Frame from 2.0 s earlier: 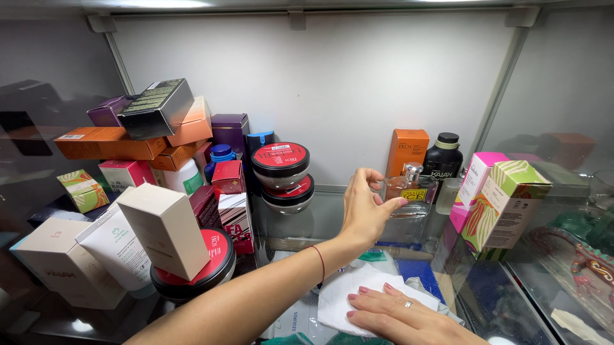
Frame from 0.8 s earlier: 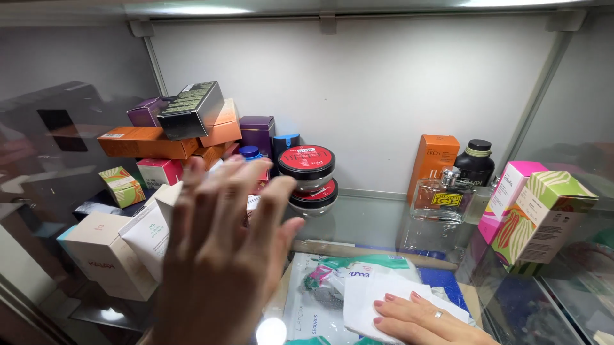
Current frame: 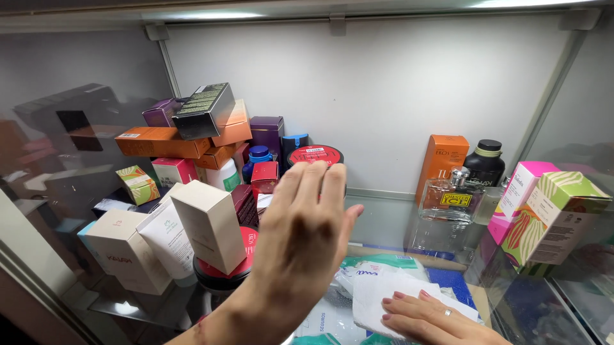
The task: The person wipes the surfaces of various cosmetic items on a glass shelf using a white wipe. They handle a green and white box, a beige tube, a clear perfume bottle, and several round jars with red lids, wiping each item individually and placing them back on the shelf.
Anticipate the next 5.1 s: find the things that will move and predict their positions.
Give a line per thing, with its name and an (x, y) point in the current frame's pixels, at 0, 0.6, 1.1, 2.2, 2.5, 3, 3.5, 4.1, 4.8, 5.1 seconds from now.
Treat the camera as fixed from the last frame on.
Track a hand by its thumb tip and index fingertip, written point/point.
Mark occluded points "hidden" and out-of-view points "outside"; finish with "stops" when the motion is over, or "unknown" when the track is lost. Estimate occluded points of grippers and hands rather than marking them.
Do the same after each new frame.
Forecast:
white wipe: (398, 301) (400, 302) (452, 264) (516, 255) (447, 225) (447, 241) (421, 250) (452, 238) (466, 208) (437, 212)
round jar with red lid: (316, 158) (313, 158) (383, 182) (441, 248) (430, 254) (410, 231) (423, 223) (406, 216) (448, 266) (458, 279)
left hand: (354, 208)/(337, 164) (343, 174)/(322, 139) (401, 211)/(401, 163) (458, 310)/(416, 191) (448, 302)/(420, 197) (431, 277)/(402, 191) (431, 272)/(410, 196) (429, 250)/(401, 190) (438, 325)/(432, 230) (428, 328)/(419, 237)
right hand: (411, 343)/(382, 322) outside/(387, 321) (490, 285)/(466, 248) (528, 260)/(521, 232) (457, 277)/(445, 220) (460, 296)/(437, 243) (426, 319)/(413, 263) (436, 299)/(446, 243) (569, 245)/(489, 225) (521, 240)/(490, 235)

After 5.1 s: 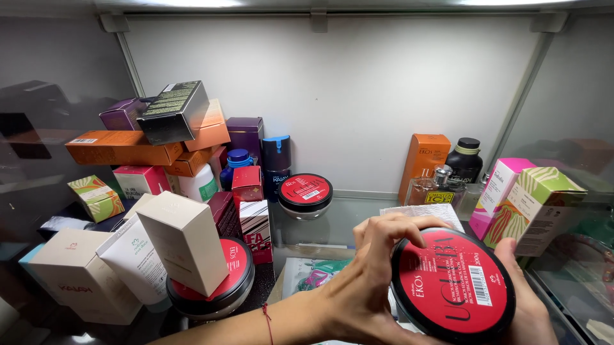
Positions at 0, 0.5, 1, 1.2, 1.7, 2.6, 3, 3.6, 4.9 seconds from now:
white wipe: (424, 214) (465, 311) (469, 309) (478, 315) (402, 308) (405, 318) (407, 319) (409, 305) (463, 291)
round jar with red lid: (452, 284) (441, 255) (440, 257) (446, 256) (417, 215) (467, 226) (472, 225) (461, 227) (461, 227)
round jar with red lid: (305, 195) (305, 195) (305, 195) (305, 195) (305, 195) (305, 195) (305, 195) (306, 193) (385, 252)
left hand: outside/(420, 246) (454, 316)/(423, 231) (445, 322)/(420, 228) (457, 318)/(428, 223) (450, 253)/(393, 183) (502, 253)/(441, 194) (508, 256)/(446, 195) (339, 218)/(331, 180) (413, 299)/(364, 200)
right hand: (508, 240)/(475, 235) (470, 249)/(426, 244) (464, 262)/(431, 251) (471, 264)/(453, 244) outside/(404, 323) (413, 341)/(381, 323) (413, 339)/(383, 323) (413, 334)/(386, 313) (517, 317)/(481, 274)

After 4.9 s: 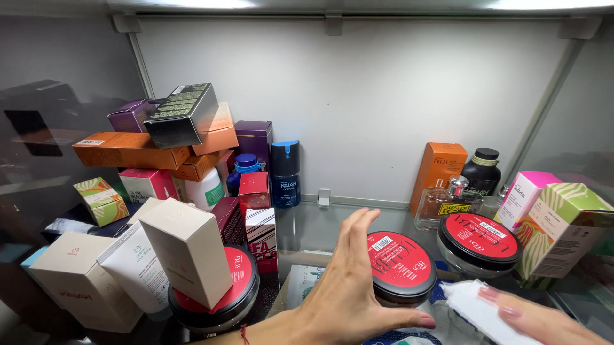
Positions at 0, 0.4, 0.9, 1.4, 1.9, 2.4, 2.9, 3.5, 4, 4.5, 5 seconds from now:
white wipe: (477, 309) (416, 282) (412, 290) (417, 269) (407, 291) (420, 287) (440, 270) (440, 295) (458, 295) (455, 313) outside
round jar with red lid: (397, 268) (396, 271) (403, 264) (411, 303) (395, 254) (400, 281) (442, 326) (389, 263) (401, 280) (398, 265) (479, 230)
left hand: (427, 321)/(375, 211) (415, 326)/(377, 217) (410, 321)/(379, 215) outside/(392, 223) (414, 305)/(378, 205) (419, 337)/(413, 244) outside/(426, 271) (411, 309)/(378, 210) (432, 339)/(389, 219) (432, 322)/(389, 206) (511, 275)/(443, 174)
right hand: (536, 340)/(497, 292) (430, 325)/(415, 270) (411, 335)/(383, 298) (423, 340)/(400, 272) (419, 329)/(395, 305) (426, 343)/(420, 298) (563, 302)/(437, 252) (440, 286)/(415, 281) (448, 291)/(426, 287) (448, 300)/(435, 324) outside/(370, 332)

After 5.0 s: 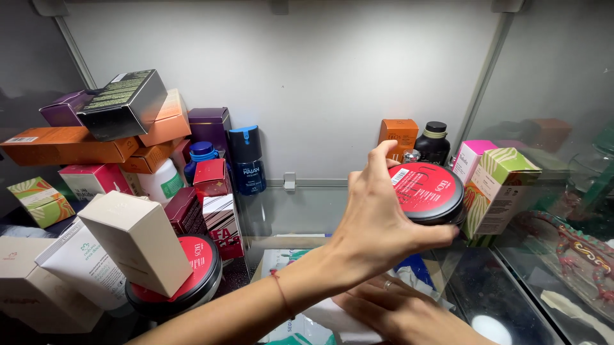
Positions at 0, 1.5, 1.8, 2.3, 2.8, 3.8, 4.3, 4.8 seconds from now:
white wipe: (336, 314) (335, 300) (336, 300) (397, 295) (402, 285) stops
round jar with red lid: (423, 195) (443, 182) stops
tall beige box: (136, 243) (136, 243) (143, 245) (306, 247) (351, 248) (350, 258) (355, 258) (352, 248)
left hand: (450, 233)/(393, 146) (162, 244)/(127, 208) (173, 234)/(134, 198) (369, 280)/(386, 241) (405, 282)/(432, 280) (371, 250)/(387, 223) (361, 241)/(367, 240) (371, 261)/(366, 269)
right hand: (374, 333)/(336, 301) (355, 330)/(327, 298) (355, 330)/(329, 296) (393, 286)/(383, 261) (389, 286)/(379, 246) (383, 278)/(376, 267) (422, 307)/(403, 314) (386, 271)/(375, 272)

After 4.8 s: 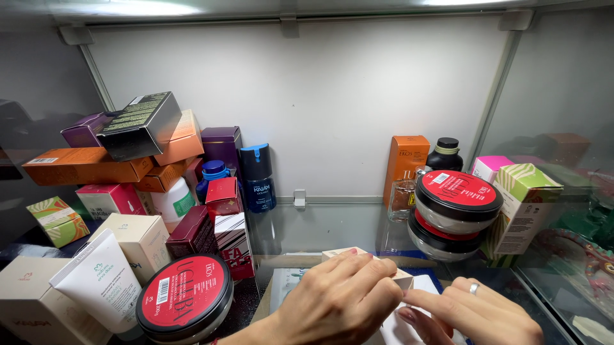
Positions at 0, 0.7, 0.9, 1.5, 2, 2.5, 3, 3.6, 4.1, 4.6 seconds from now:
white wipe: (420, 311) (420, 311) (420, 311) (420, 311) (420, 311) (420, 311) (390, 289) (423, 256) (392, 240) (391, 245)
tall beige box: (369, 273) (361, 253) (354, 242) (310, 237) (308, 249) stops
small white bottle with orange label: hidden hidden (408, 294) (436, 268) (400, 239) (341, 239) (351, 242) (375, 259) (361, 280) (360, 279)
left hand: (389, 286)/(383, 294) (395, 306)/(415, 279) (398, 295)/(429, 291) (344, 254)/(356, 226) (402, 273)/(402, 227) (330, 212)/(363, 240) (338, 214)/(373, 234) (353, 220)/(399, 254) (349, 222)/(388, 262) (348, 228)/(385, 239)
right hand: (405, 297)/(393, 298) (407, 316)/(398, 272) (407, 314)/(396, 283) (441, 275)/(424, 247) (409, 268)/(407, 214) (390, 334)/(355, 302) (412, 293)/(393, 276) (439, 254)/(423, 232) (392, 312)/(362, 263) (372, 316)/(356, 267)

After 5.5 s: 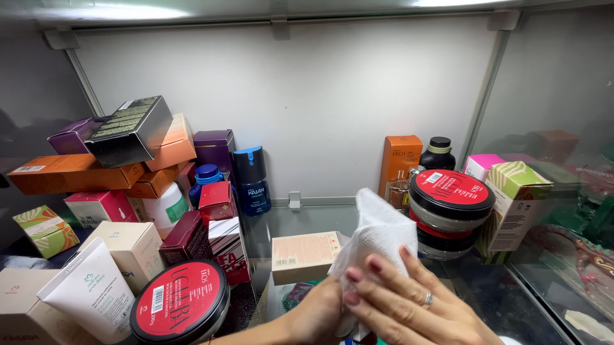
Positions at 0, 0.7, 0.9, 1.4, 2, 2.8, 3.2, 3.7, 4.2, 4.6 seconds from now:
white wipe: (379, 244) (394, 238) (375, 262) (385, 271) (400, 281) (411, 322) stops
tall beige box: (305, 256) (305, 256) (305, 256) (305, 256) (305, 256) (305, 256) (305, 256) (333, 266) (364, 278) (368, 277)
small white bottle with orange label: hidden (357, 300) (361, 299) (372, 297) (385, 295) (366, 266) (397, 269) (437, 263) (434, 265) (436, 278)
left hand: (362, 258)/(388, 258) (354, 234)/(394, 252) (355, 259)/(363, 260) (346, 228)/(373, 244) (394, 298)/(375, 236) (389, 293)/(352, 226) (392, 293)/(359, 214) (356, 291)/(337, 256) (382, 309)/(377, 255) (391, 296)/(392, 247)
right hand: (385, 333)/(353, 297) (368, 326)/(358, 279) outside/(340, 322) outside/(356, 314) (433, 303)/(404, 261) (380, 318)/(389, 253) (404, 298)/(407, 253) (443, 284)/(444, 244) (442, 284)/(455, 247) (455, 284)/(437, 243)

